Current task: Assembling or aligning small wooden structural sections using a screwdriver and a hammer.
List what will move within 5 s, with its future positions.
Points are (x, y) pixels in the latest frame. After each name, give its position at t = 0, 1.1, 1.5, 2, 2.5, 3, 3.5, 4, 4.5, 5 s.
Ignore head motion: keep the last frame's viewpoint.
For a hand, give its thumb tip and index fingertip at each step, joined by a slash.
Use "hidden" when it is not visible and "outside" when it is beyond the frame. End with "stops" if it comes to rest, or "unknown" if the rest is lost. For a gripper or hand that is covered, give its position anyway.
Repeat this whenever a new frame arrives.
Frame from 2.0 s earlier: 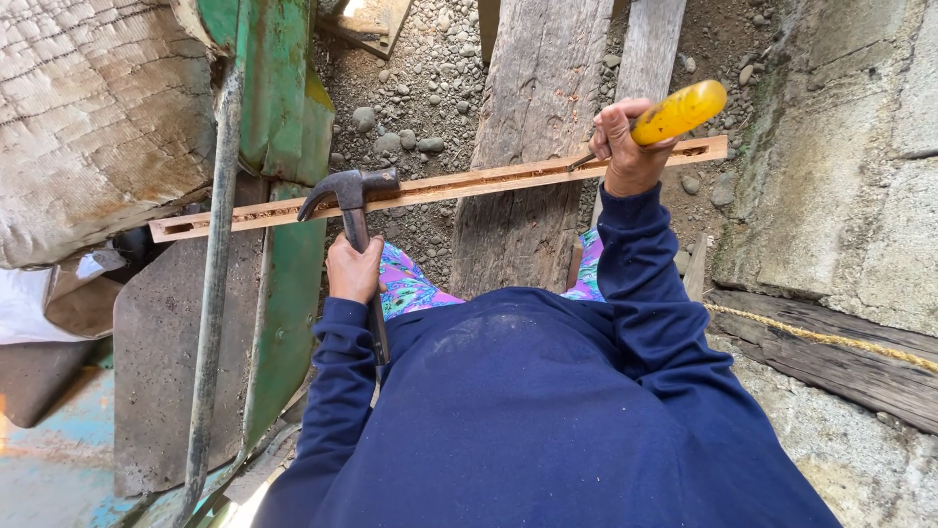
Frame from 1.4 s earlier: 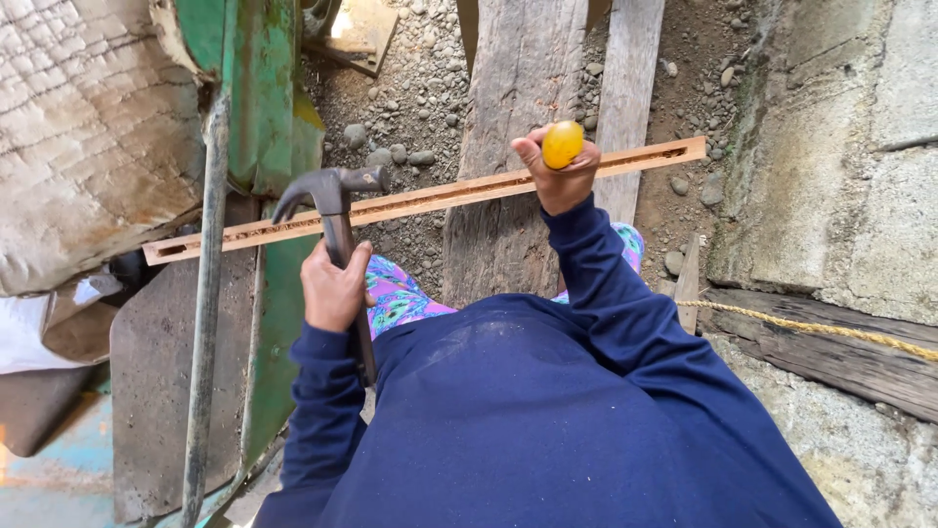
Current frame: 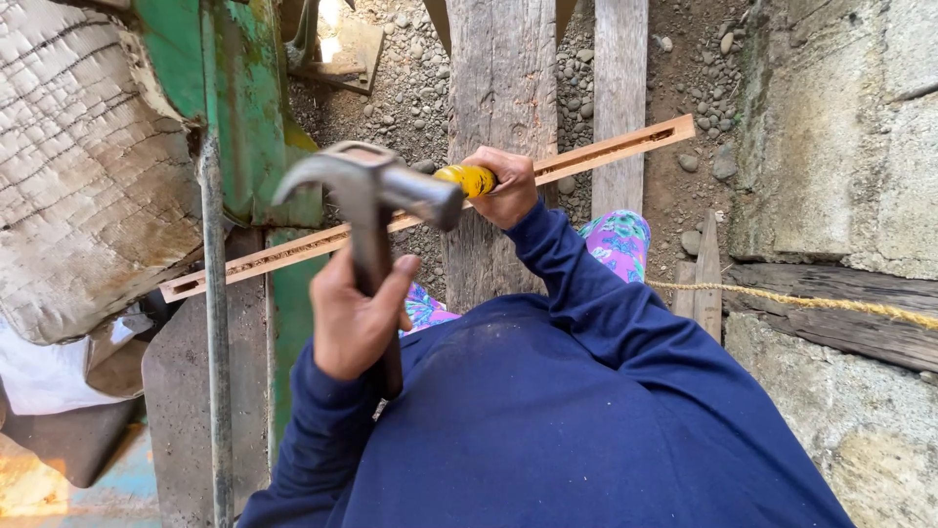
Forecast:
claw hammer: (371, 246) (393, 257) (338, 276) (339, 281) (344, 282) (346, 281) (345, 281) (322, 274) (409, 235) (317, 262)
yellow-handled screwdriver: (484, 179) (471, 187) (444, 201) (435, 220) (622, 122) (611, 125) (595, 126) (527, 147) (489, 165) (473, 174)
left hand: (414, 265)/(401, 268) (426, 273)/(413, 283) (366, 275)/(362, 288) (359, 279)/(357, 290) (365, 282)/(361, 291) (369, 280)/(363, 290) (367, 280)/(363, 290) (347, 268)/(349, 282) (425, 243)/(421, 252) (347, 248)/(359, 253)
right hand: (454, 185)/(461, 173) (442, 187)/(448, 175) (432, 208)/(431, 192) (431, 225)/(427, 210) (598, 98)/(596, 112) (587, 102)/(591, 116) (564, 106)/(570, 119) (486, 140)/(497, 141) (449, 174)/(462, 156) (451, 178)/(454, 164)

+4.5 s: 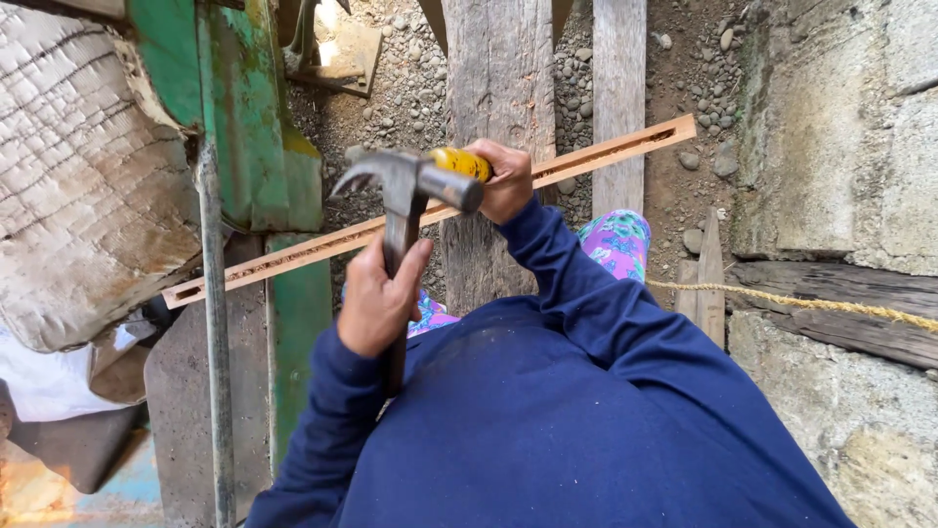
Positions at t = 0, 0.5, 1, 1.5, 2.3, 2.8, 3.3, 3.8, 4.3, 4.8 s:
claw hammer: (400, 241) (306, 271) (278, 296) (350, 270) (345, 286) (344, 286) (345, 285) (332, 273) (438, 225) (399, 232)
yellow-handled screwdriver: (481, 169) (466, 177) (457, 184) (448, 190) (458, 197) (621, 117) (606, 117) (548, 136) (491, 183) (490, 173)
left hand: (416, 249)/(413, 257) (336, 256)/(349, 260) (317, 274)/(323, 281) (383, 266)/(378, 279) (365, 281)/(359, 292) (365, 279)/(358, 292) (365, 282)/(359, 292) (353, 267)/(356, 284) (463, 242)/(446, 223) (428, 234)/(423, 241)
right hand: (441, 178)/(454, 160) (444, 182)/(446, 168) (439, 187)/(441, 175) (435, 195)/(438, 181) (442, 212)/(444, 200) (609, 86)/(602, 113) (589, 90)/(588, 113) (509, 127)/(514, 134) (475, 184)/(474, 159) (459, 175)/(467, 163)

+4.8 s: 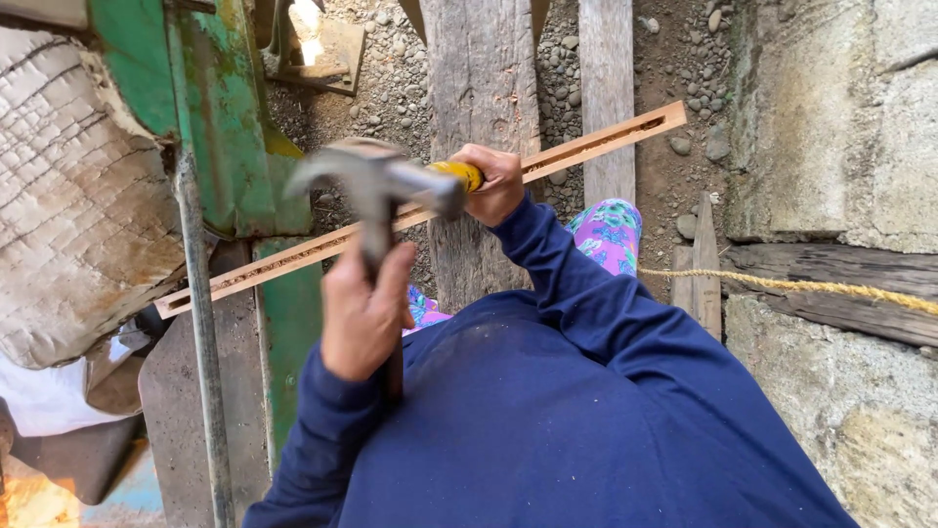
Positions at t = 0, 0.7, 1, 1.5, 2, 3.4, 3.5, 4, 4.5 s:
claw hammer: (377, 243) (388, 247) (296, 286) (352, 270) (327, 280) (328, 276) (328, 276) (322, 269) (447, 230)
yellow-handled screwdriver: (473, 176) (468, 175) (464, 179) (449, 189) (431, 217) (597, 112) (593, 114) (540, 139) hidden
left hand: (406, 244)/(402, 251) (422, 254)/(412, 264) (340, 271)/(338, 281) (386, 261)/(379, 277) (349, 270)/(345, 285) (350, 267)/(344, 284) (350, 267)/(344, 283) (351, 267)/(345, 282) (476, 238)/(453, 221)
right hand: (442, 179)/(450, 166) (437, 184)/(448, 170) (442, 185)/(448, 174) (433, 195)/(436, 182) (428, 221)/(423, 208) (571, 88)/(575, 110) (567, 92)/(573, 109) (500, 127)/(509, 136) (472, 176)/(478, 158)

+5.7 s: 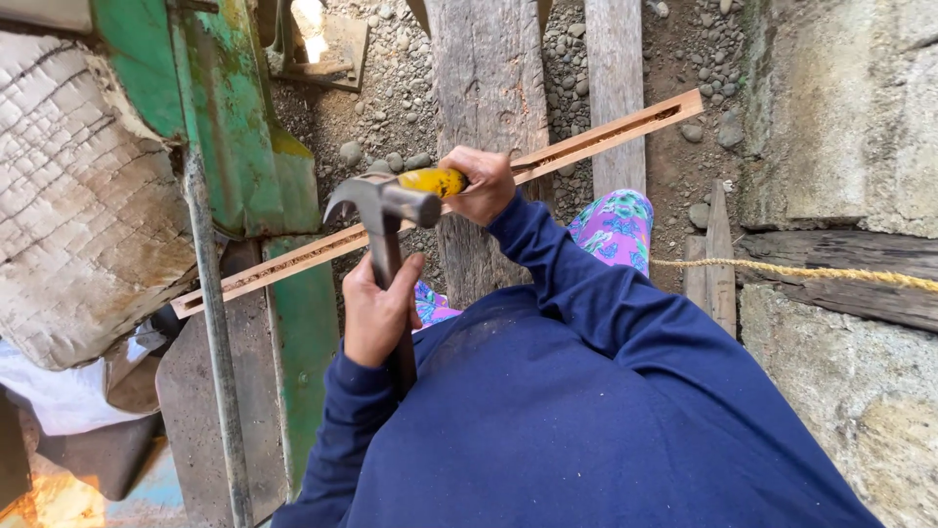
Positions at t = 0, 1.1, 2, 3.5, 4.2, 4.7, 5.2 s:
claw hammer: (385, 261) (346, 282) (345, 282) (408, 253) (381, 263) (329, 285) (341, 280)
yellow-handled screwdriver: (462, 180) (426, 200) (453, 197) (482, 179) (459, 185) (439, 185) (422, 201)
left hand: (422, 255)/(410, 267) (368, 273)/(364, 287) (368, 275)/(363, 290) (444, 261)/(427, 269) (419, 265)/(408, 282) (355, 273)/(353, 289) (364, 270)/(360, 287)
right hand: (433, 182)/(443, 169) (416, 208)/(414, 195) (435, 201)/(437, 188) (443, 196)/(456, 175) (439, 192)/(445, 177) (424, 201)/(425, 181) (410, 210)/(419, 190)

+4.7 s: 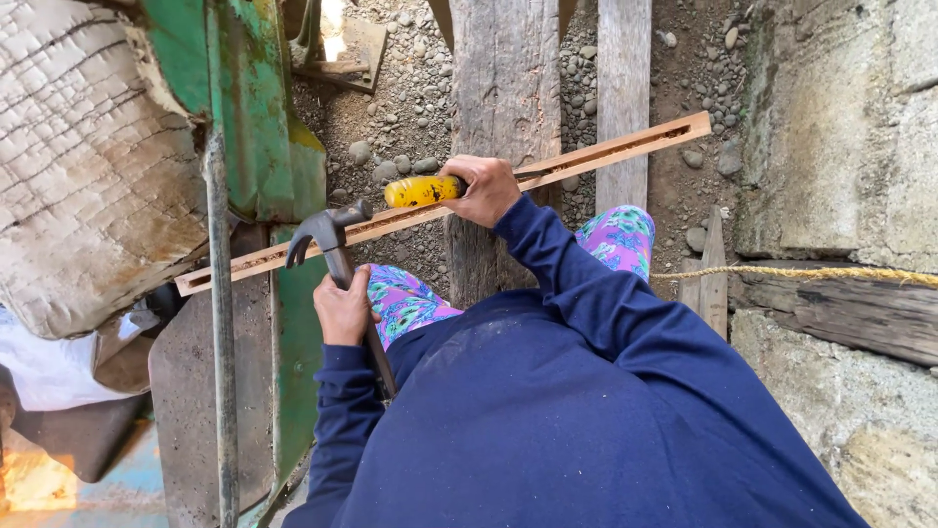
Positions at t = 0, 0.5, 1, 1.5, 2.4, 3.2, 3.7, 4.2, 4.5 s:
claw hammer: (340, 274) (351, 271) (351, 272) (349, 272) (263, 284) (313, 271) (292, 282) (351, 272) (357, 263)
yellow-handled screwdriver: (457, 185) (437, 200) (436, 195) (451, 194) (483, 181) (482, 184) (478, 187) (467, 193) (466, 191)
left hand: (366, 265)/(363, 281) (374, 263)/(369, 279) (374, 261)/(366, 279) (374, 261)/(366, 280) (300, 267)/(302, 271) (361, 260)/(361, 256) (345, 269)/(342, 270) (386, 268)/(377, 280) (391, 256)/(381, 270)
right hand: (441, 198)/(445, 179) (425, 207)/(435, 188) (428, 201)/(431, 186) (440, 203)/(444, 186) (458, 188)/(466, 175) (456, 187)/(466, 178) (455, 195)/(459, 182) stops

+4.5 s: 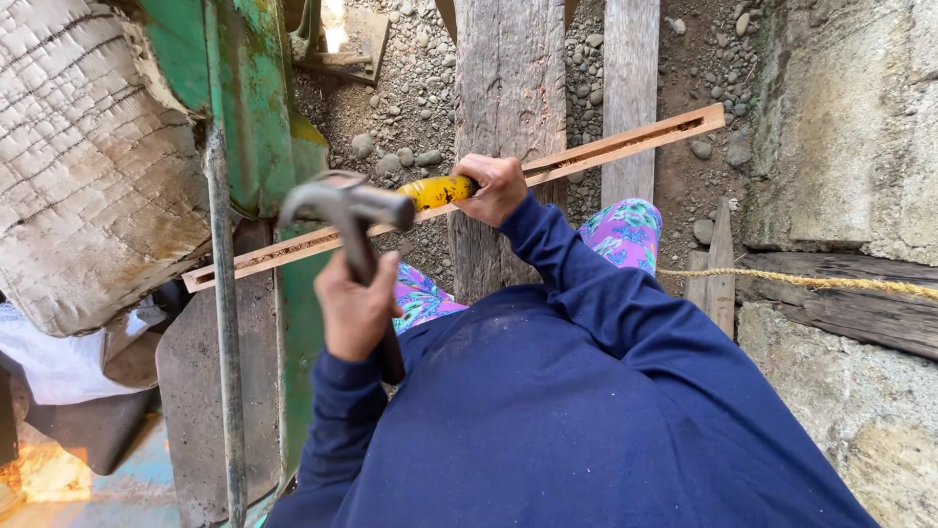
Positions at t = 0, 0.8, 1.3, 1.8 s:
yellow-handled screwdriver: (469, 185) (447, 192) (468, 173) (468, 173)
yellow twisted rope: (806, 280) (806, 280) outside hidden
left hand: (395, 251)/(385, 266) (388, 267)/(380, 280) (375, 259)/(369, 273) (379, 249)/(374, 262)
right hand: (454, 192)/(459, 180) (435, 224)/(439, 166) outside unknown

